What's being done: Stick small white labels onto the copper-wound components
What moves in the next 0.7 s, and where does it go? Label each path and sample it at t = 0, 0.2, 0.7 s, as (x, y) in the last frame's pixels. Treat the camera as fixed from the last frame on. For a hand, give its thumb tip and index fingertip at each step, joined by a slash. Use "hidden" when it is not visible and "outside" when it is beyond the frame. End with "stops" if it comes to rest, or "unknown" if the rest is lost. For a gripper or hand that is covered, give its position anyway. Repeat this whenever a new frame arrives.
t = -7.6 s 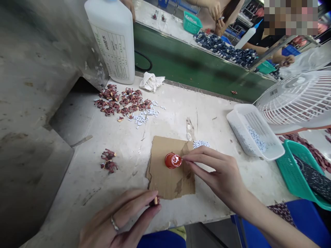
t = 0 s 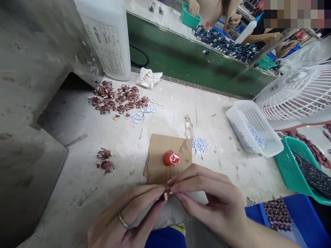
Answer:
left hand: (159, 200)/(163, 190) (158, 201)/(161, 191) (164, 208)/(160, 194)

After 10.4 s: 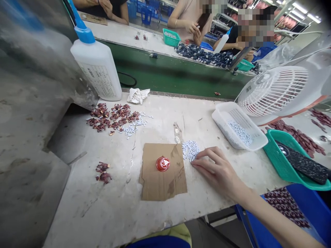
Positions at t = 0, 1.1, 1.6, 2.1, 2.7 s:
small white label: (191, 163) (172, 162) (168, 163) (168, 176) (156, 202)
right hand: (198, 166)/(192, 166) (182, 165)/(172, 164) (176, 165)/(169, 165) (176, 178)/(168, 178) (162, 204)/(155, 204)

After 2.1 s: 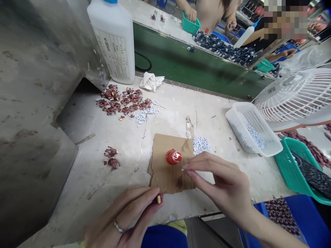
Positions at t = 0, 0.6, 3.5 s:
small copper-brown component: (159, 198) (165, 197) (126, 199)
small white label: (183, 169) (170, 195) hidden
left hand: (154, 199)/(157, 193) (158, 197)/(166, 193) (133, 196)/(137, 187)
right hand: (190, 173)/(184, 172) (176, 198)/(169, 197) (190, 159)/(183, 159)

